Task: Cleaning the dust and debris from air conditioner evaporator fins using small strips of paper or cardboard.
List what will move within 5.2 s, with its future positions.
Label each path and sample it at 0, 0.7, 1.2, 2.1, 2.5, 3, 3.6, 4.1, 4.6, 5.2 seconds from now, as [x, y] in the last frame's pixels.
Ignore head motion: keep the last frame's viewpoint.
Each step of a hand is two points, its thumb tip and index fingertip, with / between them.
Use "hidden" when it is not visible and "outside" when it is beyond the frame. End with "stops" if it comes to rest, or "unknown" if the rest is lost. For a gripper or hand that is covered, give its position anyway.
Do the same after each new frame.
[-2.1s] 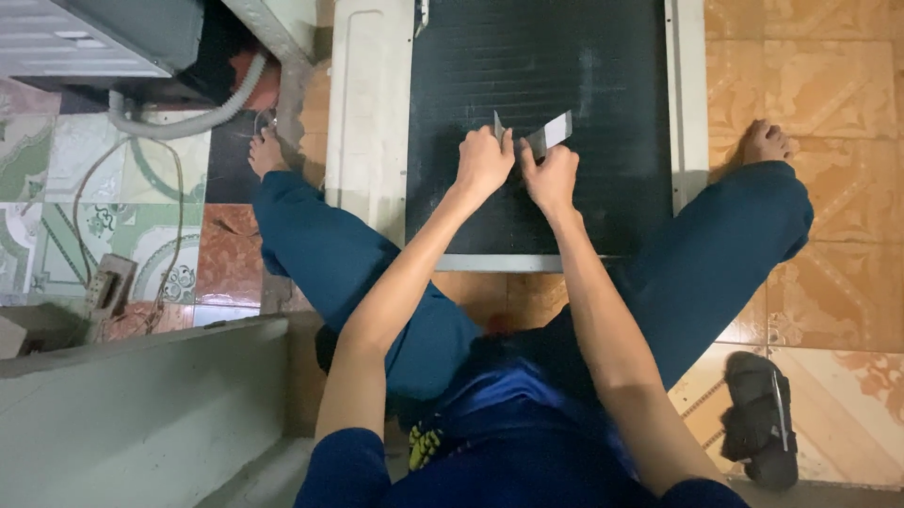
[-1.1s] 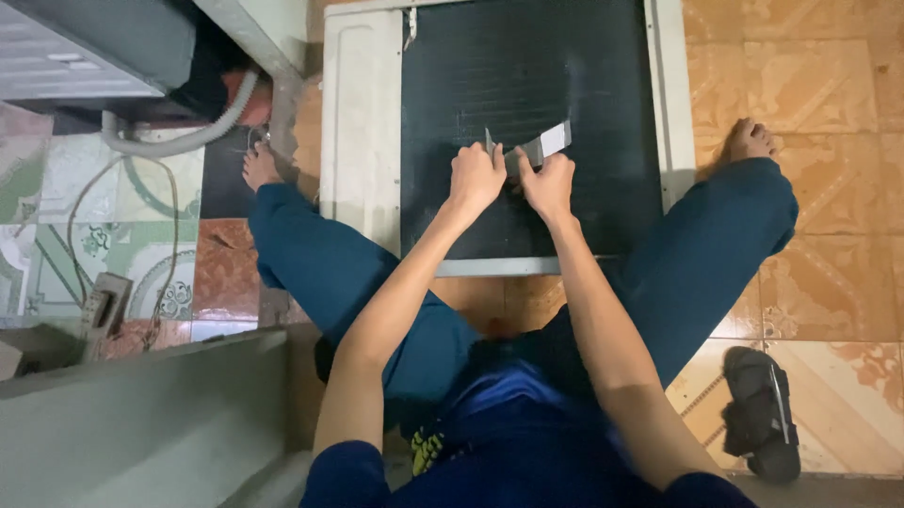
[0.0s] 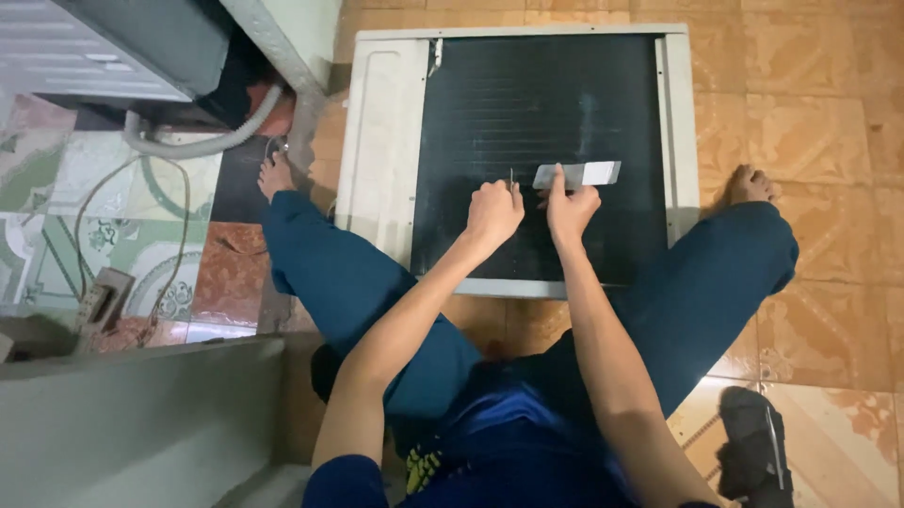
plain grey strip: [511, 181] [447, 150] [451, 155] [460, 156] [465, 166] [466, 179] stops
grey strip with white label: [576, 175] [576, 175] [578, 173] [570, 173] [573, 171] [535, 179] [525, 186] stops
left hand: [515, 186]/[508, 201] [462, 138]/[464, 134] [462, 159]/[463, 142] [469, 156]/[472, 139] [477, 170]/[468, 169] [484, 183]/[467, 187] [480, 185]/[459, 182] [480, 185]/[462, 185] stops
right hand: [556, 168]/[550, 191] [555, 166]/[550, 185] [558, 166]/[565, 174] [554, 167]/[556, 173] [557, 170]/[550, 180] [505, 186]/[521, 213] [501, 189]/[517, 218] stops

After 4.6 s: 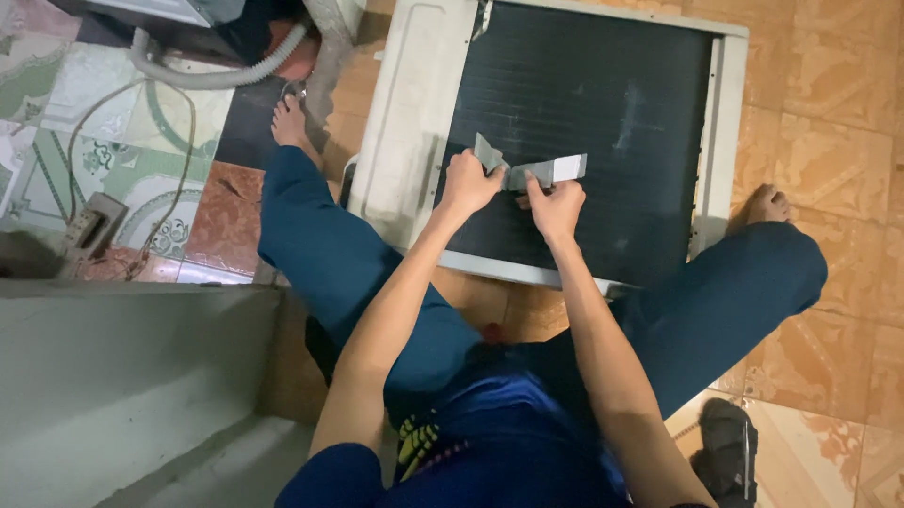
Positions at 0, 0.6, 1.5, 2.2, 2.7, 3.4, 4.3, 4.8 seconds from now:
plain grey strip: [489, 157] [490, 156] [494, 155] [490, 149] [493, 146] [494, 142] [499, 136] [497, 134]
grey strip with white label: [545, 172] [547, 170] [554, 167] [578, 167] [573, 171] stops
left hand: [504, 165]/[483, 162] [504, 164]/[484, 165] [515, 165]/[491, 159] [507, 152]/[487, 151] [507, 152]/[486, 150] [507, 150]/[495, 144] stops
right hand: [521, 174]/[537, 206] [520, 174]/[537, 207] [525, 171]/[538, 198] [557, 168]/[552, 186] [555, 173]/[546, 190] [555, 172]/[547, 190] [549, 173]/[550, 197] [549, 173]/[542, 193]

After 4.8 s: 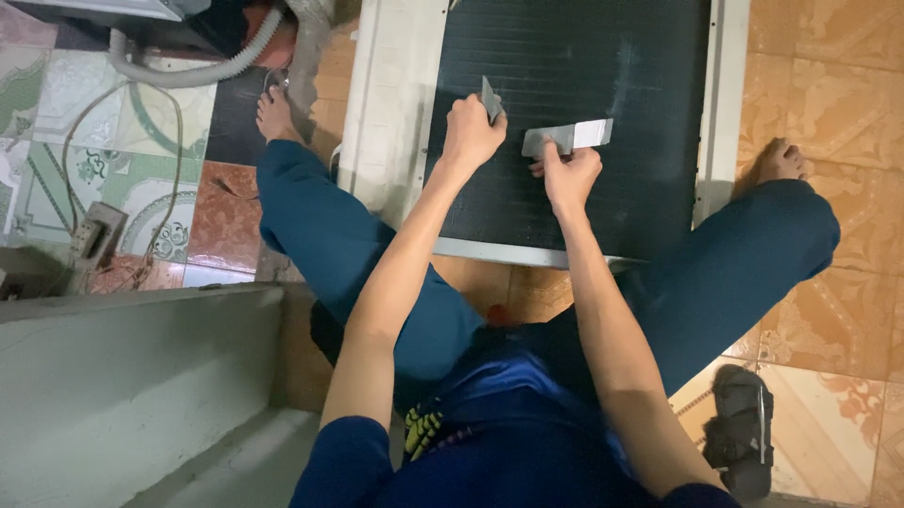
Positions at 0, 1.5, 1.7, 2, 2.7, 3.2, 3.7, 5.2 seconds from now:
plain grey strip: [490, 102] [498, 88] [495, 88] [488, 86] [494, 111] [491, 116] [499, 128] [503, 135]
left hand: [500, 112]/[492, 108] [504, 104]/[496, 107] [503, 104]/[494, 108] [500, 102]/[487, 110] [505, 115]/[505, 102] [505, 109]/[512, 92] [516, 132]/[514, 122] [520, 137]/[518, 124]
right hand: [547, 139]/[540, 161] [546, 135]/[544, 147] [546, 135]/[545, 146] [547, 135]/[546, 144] [542, 140]/[543, 168] [554, 140]/[546, 158] [561, 137]/[563, 161] [553, 144]/[564, 170]

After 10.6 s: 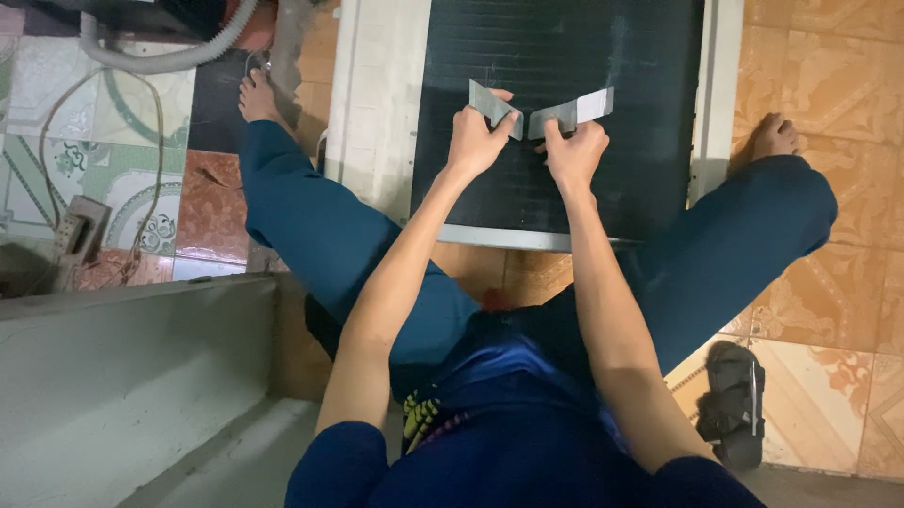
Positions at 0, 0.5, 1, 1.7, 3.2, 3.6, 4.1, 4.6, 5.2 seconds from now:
grey strip with white label: [571, 113] [573, 110] [580, 113] [572, 115] [577, 116] [571, 119] [571, 117] [575, 116] [589, 120]
left hand: [512, 119]/[510, 98] [512, 120]/[509, 99] [513, 117]/[510, 98] [512, 120]/[509, 99] [509, 112]/[508, 97] [510, 111]/[509, 96] [511, 109]/[510, 93] [510, 107]/[508, 92] [506, 93]/[514, 73]
right hand: [552, 121]/[557, 130] [555, 118]/[561, 125] [561, 120]/[564, 123] [554, 122]/[561, 128] [557, 126]/[551, 151] [550, 126]/[552, 155] [552, 127]/[553, 154] [552, 122]/[557, 148] [568, 122]/[568, 140]

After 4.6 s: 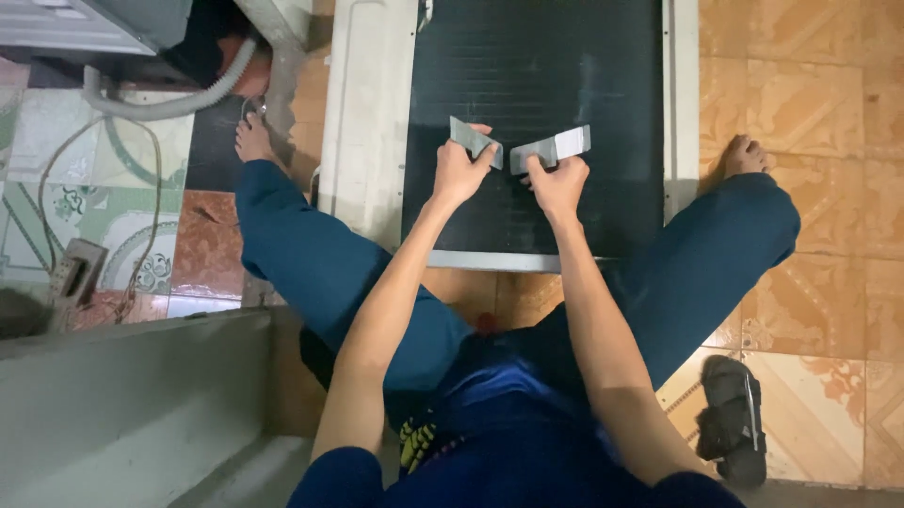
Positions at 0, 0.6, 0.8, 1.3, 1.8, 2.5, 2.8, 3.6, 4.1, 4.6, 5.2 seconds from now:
plain grey strip: [476, 143] [474, 134] [466, 136] [460, 141] [479, 135] [472, 133] [470, 133] [472, 130] [472, 131] [469, 133] [460, 122]
grey strip with white label: [551, 150] [564, 153] [583, 152] [571, 141] [559, 154] [570, 140] [573, 149] [550, 148] [548, 149] [538, 156] [587, 137]
left hand: [491, 145]/[488, 132] [485, 133]/[492, 114] [475, 124]/[487, 101] [482, 127]/[479, 112] [509, 128]/[482, 86] [484, 111]/[497, 97] [491, 114]/[502, 102] [495, 113]/[514, 100] [492, 113]/[514, 100] [481, 113]/[503, 100] [492, 115]/[493, 96]
right hand: [530, 156]/[537, 180] [544, 155]/[546, 171] [563, 144]/[564, 165] [547, 131]/[552, 147] [526, 135]/[532, 140] [556, 124]/[561, 95] [538, 133]/[540, 125] [507, 146]/[535, 130] [508, 146]/[526, 137] [484, 152]/[535, 130] [549, 116]/[568, 124]

